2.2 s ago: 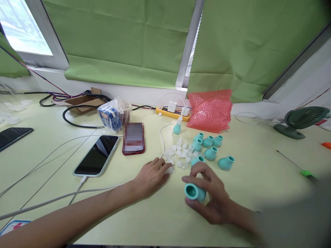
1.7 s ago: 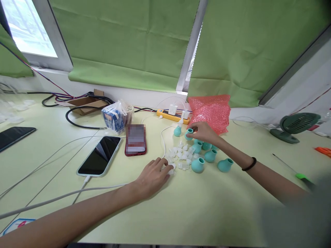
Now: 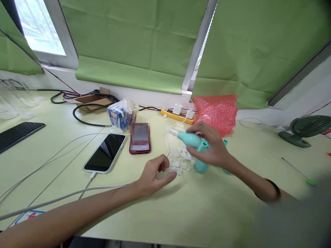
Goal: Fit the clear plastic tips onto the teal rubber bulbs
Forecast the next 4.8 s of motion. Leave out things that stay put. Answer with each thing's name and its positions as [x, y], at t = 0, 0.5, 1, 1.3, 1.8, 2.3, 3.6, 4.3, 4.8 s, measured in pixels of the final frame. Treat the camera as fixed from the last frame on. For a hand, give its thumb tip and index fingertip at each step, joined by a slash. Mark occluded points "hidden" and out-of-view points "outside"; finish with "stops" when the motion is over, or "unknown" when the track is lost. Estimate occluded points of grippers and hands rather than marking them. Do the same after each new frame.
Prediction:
teal rubber bulb: [191, 140] [196, 189] [196, 196] [195, 198] [196, 181] [197, 184] [194, 192] [196, 182] [198, 181]
clear plastic tube connector: [175, 133] [184, 179] [181, 186] [181, 192] [186, 177] [185, 179] [181, 187] [183, 177] [184, 175]
translucent white nozzle tip: [169, 130] [177, 173] [179, 163] [181, 162] hidden hidden hidden hidden hidden
left hand: [174, 173]/[169, 172] [181, 180]/[173, 187] [176, 169]/[179, 160] [177, 169]/[181, 152] [182, 184]/[185, 172] [169, 163]/[168, 160] [173, 174]/[187, 162] [182, 184]/[184, 173] [179, 179]/[183, 174]
right hand: [190, 147]/[188, 136] [190, 196]/[188, 185] [188, 200]/[188, 193] [187, 204]/[186, 197] [187, 185]/[186, 178] [187, 186]/[185, 179] [186, 193]/[180, 185] [186, 185]/[185, 177] [188, 183]/[187, 176]

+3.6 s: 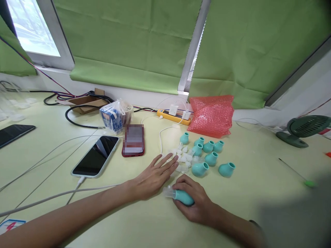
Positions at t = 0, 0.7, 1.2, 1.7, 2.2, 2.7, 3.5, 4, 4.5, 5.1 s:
teal rubber bulb: [184, 198] [186, 187] [188, 187] [189, 186] [188, 187] [185, 191] [187, 193] [185, 196] [186, 189] [188, 207]
clear plastic tube connector: [169, 193] [171, 183] [171, 180] [173, 179] [172, 179] [171, 180] [168, 188] [166, 191] [170, 188] [168, 178]
left hand: [166, 177]/[180, 165] [174, 188]/[176, 177] [171, 183]/[176, 177] [170, 181]/[173, 179] [169, 177]/[173, 175] [167, 183]/[167, 185] [166, 169]/[167, 172] [160, 162]/[164, 161] [176, 196]/[168, 195] [171, 185]/[170, 178]
right hand: [178, 198]/[172, 190] [179, 189]/[177, 181] [180, 187]/[179, 180] [181, 185]/[182, 180] [181, 186]/[180, 182] [178, 189]/[177, 186] [178, 194]/[179, 189] [176, 199]/[176, 190] [177, 196]/[176, 187] [186, 229]/[176, 211]

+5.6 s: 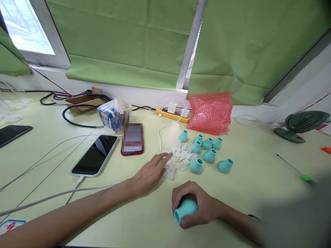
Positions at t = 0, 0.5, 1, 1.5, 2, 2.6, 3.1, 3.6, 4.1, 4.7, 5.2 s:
teal rubber bulb: [186, 210] [207, 198] [208, 162] stops
clear plastic tube connector: [169, 173] [178, 174] [178, 174] hidden hidden [177, 176] [177, 177] [173, 176] [174, 176] [179, 180] [178, 179]
left hand: [164, 169]/[173, 156] [170, 189]/[170, 186] [169, 185]/[177, 172] [166, 178]/[174, 169] [165, 177]/[172, 163] [160, 166]/[166, 155] [157, 164]/[166, 157] [159, 163]/[162, 165] [161, 167]/[166, 165] [168, 172]/[168, 169] [169, 178]/[170, 174]
right hand: [181, 229]/[174, 213] [209, 201]/[203, 192] [214, 165]/[215, 164] [184, 191]/[178, 179] [174, 181]/[168, 166] [174, 181]/[170, 165] [173, 181]/[169, 165] [170, 182]/[166, 165] [175, 169]/[166, 160] [177, 179]/[174, 172] [178, 177]/[182, 173]

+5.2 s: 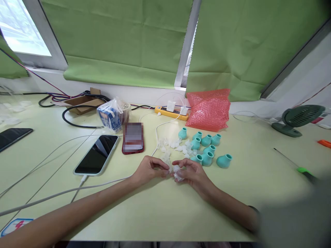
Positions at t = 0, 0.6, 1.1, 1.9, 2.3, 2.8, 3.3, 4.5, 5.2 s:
clear plastic tube connector: [178, 173] [175, 172] [174, 173] [175, 172] [175, 173] [174, 178] [173, 181] [173, 181] [170, 170]
left hand: [170, 174]/[170, 170] [171, 173]/[170, 171] [170, 173]/[173, 174] [172, 172]/[174, 173] [166, 180]/[175, 176] [175, 182]/[175, 172] [177, 192]/[180, 181] [174, 187]/[180, 180] [173, 177]/[175, 169]
right hand: [178, 172]/[182, 169] [177, 175]/[175, 166] [176, 175]/[175, 167] [176, 174]/[176, 167] [176, 174]/[179, 169] [175, 184]/[180, 178] [175, 186]/[181, 183] [176, 184]/[179, 184] [191, 163]/[199, 153]

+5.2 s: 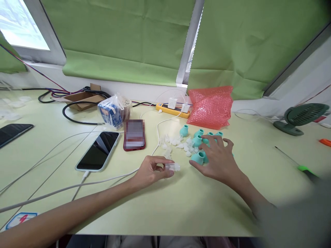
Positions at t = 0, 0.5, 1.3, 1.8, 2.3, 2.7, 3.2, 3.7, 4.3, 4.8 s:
teal rubber bulb: [198, 158] [189, 167] [191, 175] [187, 178] [187, 182] [189, 183] [190, 188] [190, 186] [198, 173] [191, 180]
clear plastic tube connector: [172, 167] [172, 167] [172, 169] [174, 173] [174, 180] [176, 183] [180, 192] [180, 185] [188, 167] [178, 174]
translucent white nozzle tip: hidden hidden hidden hidden hidden hidden hidden hidden [171, 148] [170, 172]
left hand: [175, 174]/[177, 165] [173, 168]/[174, 165] [173, 169]/[176, 167] [177, 179]/[178, 170] [177, 183]/[182, 177] [178, 188]/[184, 180] [177, 196]/[186, 187] [165, 160]/[173, 151] [171, 152]/[172, 148] [170, 176]/[173, 173]
right hand: [192, 160]/[200, 151] [193, 173]/[194, 167] [186, 173]/[187, 171] [184, 175]/[183, 176] [183, 183]/[184, 185] [181, 197]/[185, 190] [183, 204]/[181, 199] [182, 201]/[178, 198] [185, 173]/[184, 170] [183, 181]/[179, 174]

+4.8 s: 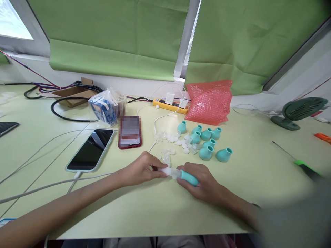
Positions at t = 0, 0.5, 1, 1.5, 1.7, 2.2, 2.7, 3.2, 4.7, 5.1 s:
teal rubber bulb: [189, 178] [189, 183] [187, 183] [187, 179] [188, 179] [189, 184] [174, 123] [170, 125] stops
clear plastic tube connector: [175, 173] [175, 179] [175, 179] [176, 175] [176, 173] [178, 179] [171, 109] [172, 116] stops
translucent white nozzle tip: [167, 171] [167, 177] [167, 178] [168, 173] [168, 170] [170, 174] [170, 98] [173, 111] [174, 113] [174, 113]
left hand: [167, 176]/[170, 172] [168, 182]/[168, 184] [168, 183]/[169, 182] [169, 179]/[173, 172] [169, 177]/[174, 168] [171, 182]/[175, 168] [164, 166]/[169, 162] [164, 171]/[173, 161] [161, 161]/[162, 161] [162, 165]/[165, 165]
right hand: [180, 179]/[177, 173] [180, 186]/[177, 178] [178, 186]/[176, 178] [178, 182]/[176, 176] [177, 181]/[176, 177] [178, 188]/[175, 178] [171, 120]/[172, 99] [171, 120]/[170, 112] [178, 168]/[171, 165] [175, 172]/[173, 170]

